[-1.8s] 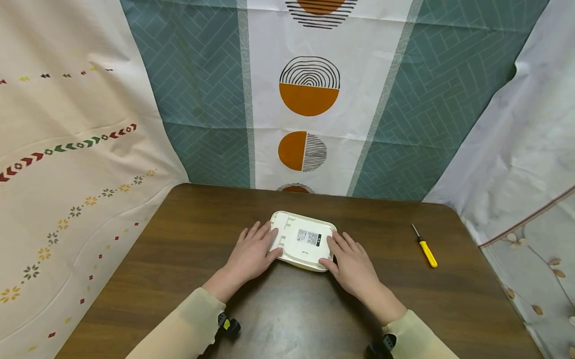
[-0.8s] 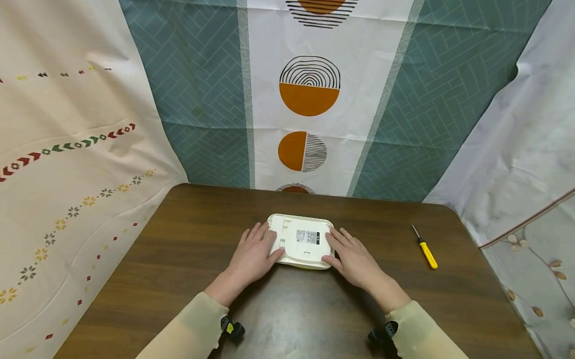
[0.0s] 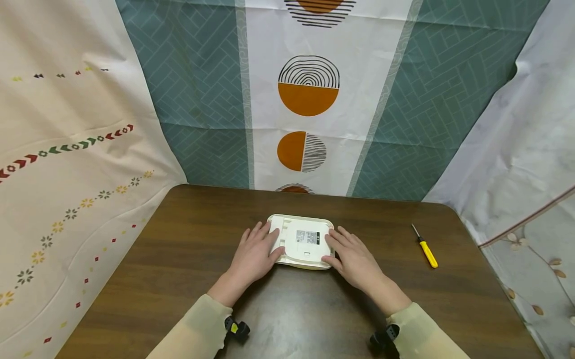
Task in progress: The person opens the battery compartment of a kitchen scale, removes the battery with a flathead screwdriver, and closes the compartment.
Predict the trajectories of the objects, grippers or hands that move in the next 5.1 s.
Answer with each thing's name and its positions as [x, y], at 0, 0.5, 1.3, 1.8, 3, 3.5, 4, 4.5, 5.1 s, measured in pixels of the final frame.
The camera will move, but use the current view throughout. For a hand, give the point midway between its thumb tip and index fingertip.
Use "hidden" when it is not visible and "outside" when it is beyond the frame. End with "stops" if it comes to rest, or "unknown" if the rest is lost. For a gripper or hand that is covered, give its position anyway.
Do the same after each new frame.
right hand: [322, 249] [315, 249] [308, 254] stops

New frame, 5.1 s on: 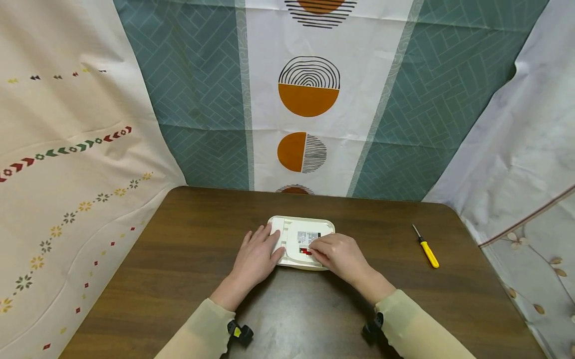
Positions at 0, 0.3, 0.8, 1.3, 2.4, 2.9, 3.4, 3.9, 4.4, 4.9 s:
small white battery cover: [306, 245] [307, 245] [313, 241] [331, 235] [364, 224] [374, 225] [378, 227] stops
right hand: [309, 252] [309, 251] [316, 245] [335, 236] [368, 227] [380, 227] [384, 229] [383, 233] stops

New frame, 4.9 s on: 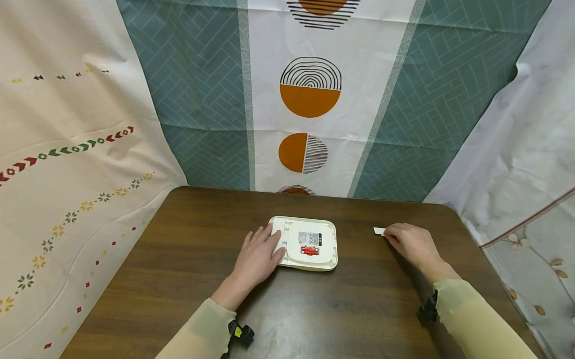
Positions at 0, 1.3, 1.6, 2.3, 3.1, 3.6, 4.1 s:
right hand: [384, 237] [396, 236] [399, 238] [415, 244] [429, 256] [431, 256] [435, 255]

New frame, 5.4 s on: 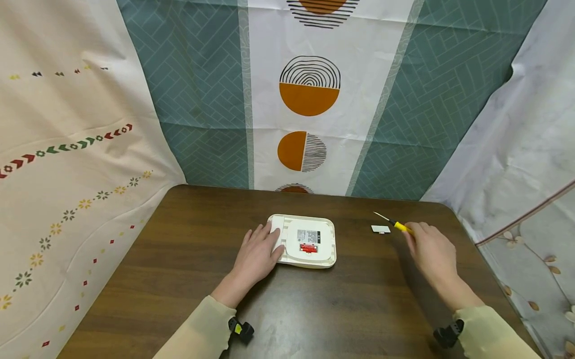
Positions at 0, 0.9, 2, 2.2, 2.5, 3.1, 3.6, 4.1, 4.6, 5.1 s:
yellow-handled screwdriver: [398, 225] [368, 229] [345, 241] [342, 243] stops
right hand: [403, 232] [374, 233] [350, 242] [347, 243] [345, 244] [343, 243] [343, 243] [343, 244] stops

